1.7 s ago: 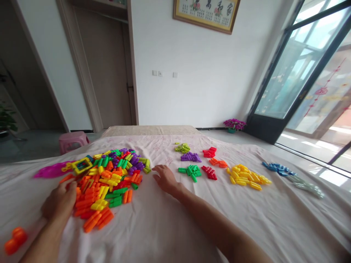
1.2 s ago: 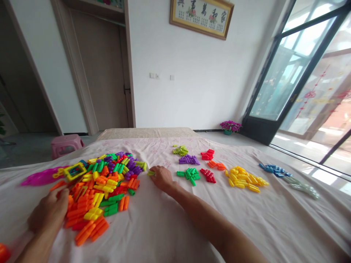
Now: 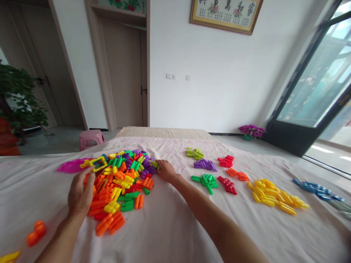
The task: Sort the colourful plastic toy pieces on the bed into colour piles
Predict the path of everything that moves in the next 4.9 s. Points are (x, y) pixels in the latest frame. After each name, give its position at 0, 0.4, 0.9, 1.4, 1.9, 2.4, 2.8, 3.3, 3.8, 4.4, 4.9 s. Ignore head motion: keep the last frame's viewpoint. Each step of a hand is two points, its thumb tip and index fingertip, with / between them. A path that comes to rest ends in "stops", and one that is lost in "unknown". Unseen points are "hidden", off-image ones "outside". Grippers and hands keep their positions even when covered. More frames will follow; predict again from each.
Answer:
lime green plastic piece: (156, 165) (174, 160) (189, 150) hidden hidden hidden hidden hidden hidden hidden hidden
lime green plastic block: (152, 163) (152, 163) (152, 163) (152, 162) (167, 161) (169, 161) (148, 169) (145, 174) (145, 171) (170, 155) hidden
left hand: (93, 174)/(94, 167) (111, 176)/(114, 170) (110, 176)/(113, 170) (110, 176)/(113, 170) (110, 176)/(112, 170) (109, 176)/(112, 170) (138, 172)/(139, 163) (140, 171)/(140, 170) (139, 170)/(140, 168) (126, 167)/(126, 163) (123, 177)/(123, 167)
right hand: (157, 171)/(155, 163) (172, 163)/(171, 156) (188, 152)/(187, 147) (151, 164)/(152, 164) (168, 162)/(168, 166) (170, 161)/(169, 166) (151, 171)/(150, 171) (146, 176)/(144, 174) (149, 171)/(146, 170) (172, 153)/(172, 155) unknown

